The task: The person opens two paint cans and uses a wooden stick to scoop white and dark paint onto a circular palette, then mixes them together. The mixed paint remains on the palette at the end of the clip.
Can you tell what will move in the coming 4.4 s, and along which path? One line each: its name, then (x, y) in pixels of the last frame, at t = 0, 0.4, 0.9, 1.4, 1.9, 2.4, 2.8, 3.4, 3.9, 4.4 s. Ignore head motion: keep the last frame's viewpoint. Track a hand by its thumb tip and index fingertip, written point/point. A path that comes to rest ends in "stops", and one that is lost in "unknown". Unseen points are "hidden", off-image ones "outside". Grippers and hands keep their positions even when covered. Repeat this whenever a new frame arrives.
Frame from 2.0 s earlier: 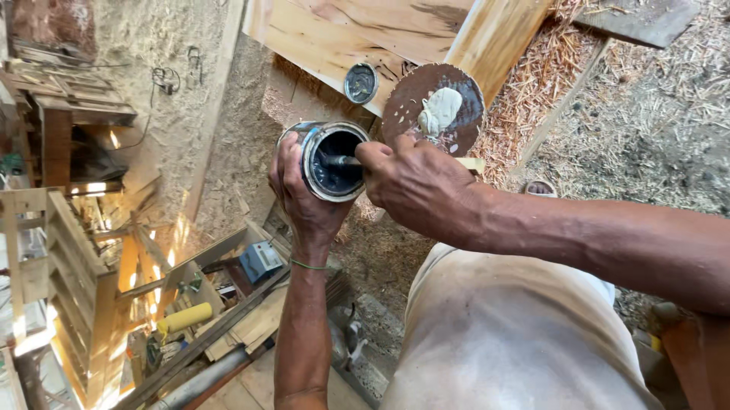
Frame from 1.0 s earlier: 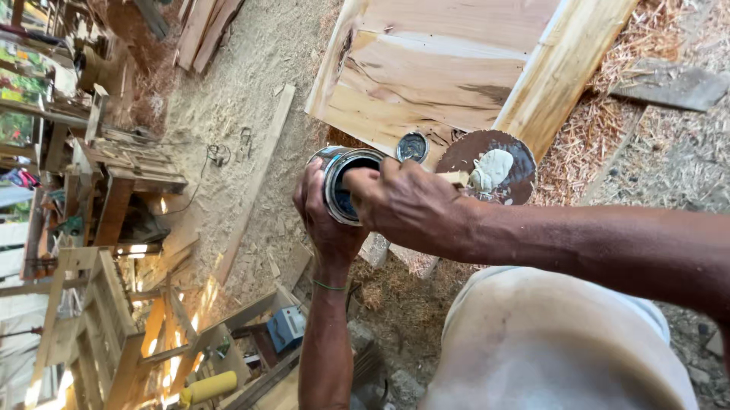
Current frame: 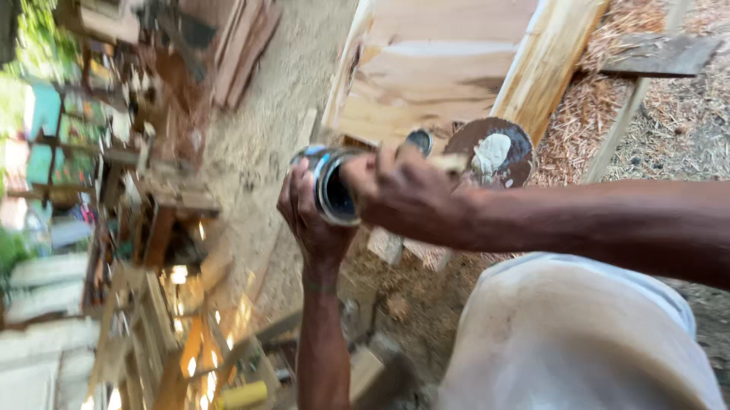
blue-labelled can of dark paint: (331, 183) (331, 172) (367, 152) (329, 141) (310, 124) (331, 142) (308, 133) (313, 140) (330, 153) (359, 157)
wooden stick: (416, 167) (419, 169) (409, 164) (418, 144) (405, 142) (385, 162) (379, 147) (377, 161) (394, 166) (410, 160)
left hand: (367, 193)/(306, 176) (358, 182)/(312, 168) (405, 176)/(356, 166) (367, 141)/(291, 150) (331, 135)/(288, 136) (355, 150)/(311, 152) (336, 138)/(282, 145) (327, 154)/(314, 148) (345, 162)/(325, 157) (394, 166)/(324, 168)
right hand: (382, 174)/(388, 161) (388, 164)/(394, 154) (425, 158)/(424, 159) (400, 162)/(399, 144) (392, 148)/(375, 131) (398, 175)/(394, 167) (391, 161)/(386, 148) (391, 162)/(378, 170) (410, 159)/(413, 167) (424, 176)/(430, 162)

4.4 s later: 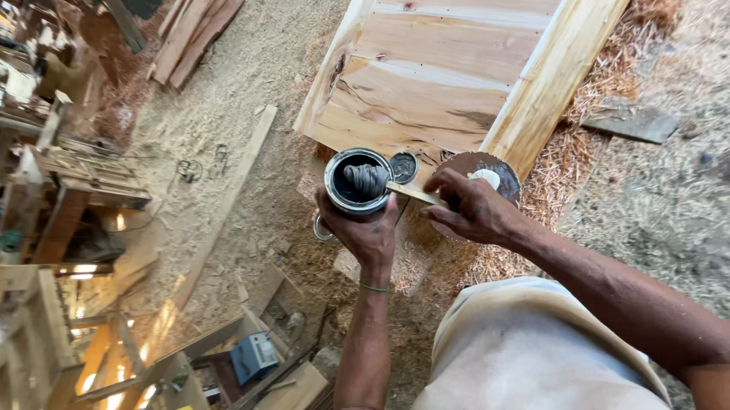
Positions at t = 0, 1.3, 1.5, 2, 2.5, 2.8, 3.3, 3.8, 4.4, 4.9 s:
blue-labelled can of dark paint: (358, 182) (390, 230) (385, 239) (389, 247) stops
wooden stick: (413, 192) (510, 202) (532, 192) (528, 187) (525, 227) (520, 228) (517, 234) (526, 232) (516, 226) (520, 235)
left hand: (391, 195)/(318, 190) (416, 226)/(383, 220) (405, 232)/(367, 235) (467, 245)/(461, 241) (481, 242)/(474, 240) (482, 240)/(475, 232) (482, 243)/(479, 239) (481, 247)/(478, 241) (466, 233)/(467, 223) (473, 249)/(472, 225)
right hand: (428, 212)/(432, 196) (531, 214)/(532, 211) (545, 204)/(551, 201) (544, 199)/(552, 199) (543, 238)/(548, 246) (543, 241)/(543, 254) (540, 242)/(546, 276) (550, 244)/(553, 268) (534, 239)/(541, 249) (550, 253)/(556, 280)

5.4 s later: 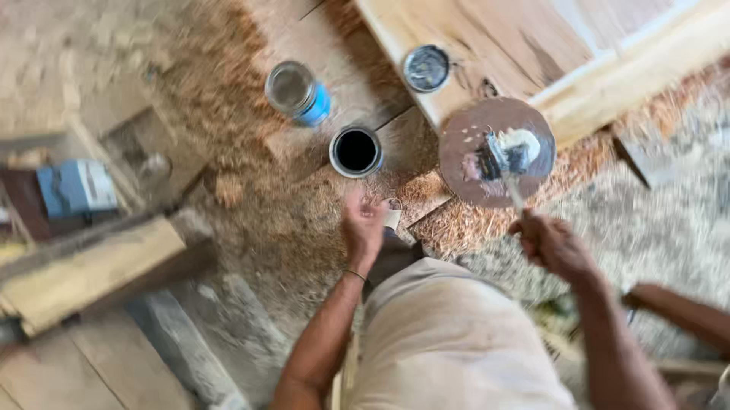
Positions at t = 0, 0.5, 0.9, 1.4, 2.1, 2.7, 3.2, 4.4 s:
blue-labelled can of dark paint: (356, 151) (395, 161) (395, 174) (395, 176) (398, 167) (393, 172) (397, 176) (405, 138)
wooden stick: (511, 184) (446, 189) (413, 176) (410, 189) (419, 161) (405, 184) (417, 191) (440, 173)
left hand: (393, 200)/(370, 175) (403, 191)/(384, 135) (398, 193)/(404, 146) (398, 197)/(401, 150) (405, 190)/(408, 139) (395, 193)/(400, 146) (400, 201)/(405, 153) (417, 164)/(384, 109)
right hand: (532, 214)/(514, 231) (488, 224)/(466, 204) (426, 194)/(425, 183) (421, 201)/(421, 196) (440, 184)/(427, 165) (419, 203)/(411, 193) (431, 209)/(434, 207) (455, 199)/(452, 188)

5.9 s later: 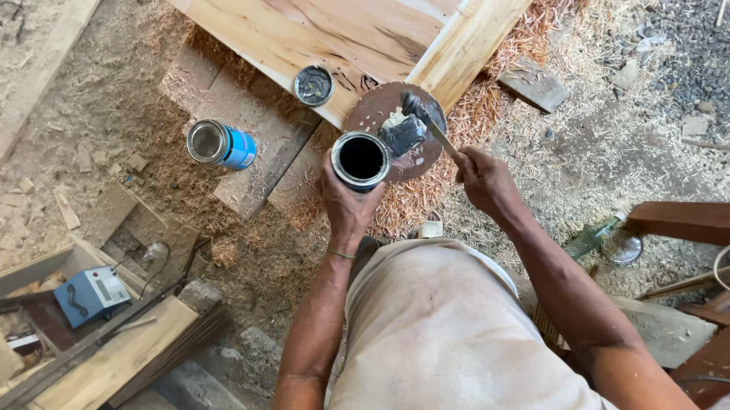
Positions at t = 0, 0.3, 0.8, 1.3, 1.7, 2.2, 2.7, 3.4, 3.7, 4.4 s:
blue-labelled can of dark paint: (359, 161) (320, 197) (295, 181) (285, 168) (296, 173) (295, 170) (295, 170) (295, 170) (324, 171) (318, 157)
wooden stick: (440, 136) (427, 154) (422, 171) (428, 179) (440, 173) (458, 114) (447, 126) (367, 143) (365, 164) (364, 185)
left hand: (383, 184)/(330, 148) (350, 211)/(291, 195) (325, 194)/(268, 174) (315, 191)/(264, 153) (321, 192)/(281, 161) (385, 197)/(363, 181) (362, 171)/(345, 140) (323, 196)/(264, 165) (343, 192)/(313, 157) (341, 172)/(292, 139)
right hand: (462, 157)/(452, 162) (443, 183)/(441, 172) (420, 213)/(433, 187) (423, 210)/(443, 196) (456, 210)/(455, 196) (490, 119)/(482, 121) (473, 127)/(468, 130) (408, 153)/(399, 150) (346, 174)/(349, 166) (375, 208)/(380, 201)

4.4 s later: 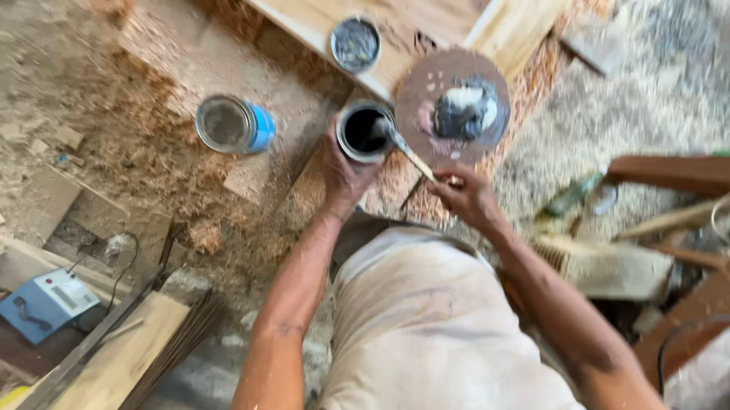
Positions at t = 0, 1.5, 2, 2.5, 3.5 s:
blue-labelled can of dark paint: (365, 131) (351, 134) (351, 134) (423, 158) (649, 233)
wooden stick: (415, 161) (473, 150) (477, 158) stops
round metal can lid: (355, 44) (367, 56) (349, 132) hidden hidden
closed blue paint can: (234, 124) (234, 124) (234, 124) (234, 124) (467, 37)
left hand: (393, 148)/(333, 110) (369, 74)/(379, 8) (363, 158)/(339, 133) (392, 179)/(359, 124) (533, 91)/outside
right hand: (429, 187)/(430, 178) (476, 198)/(485, 187) (498, 185)/(508, 166) (352, 105)/(356, 44) (676, 295)/(686, 239)

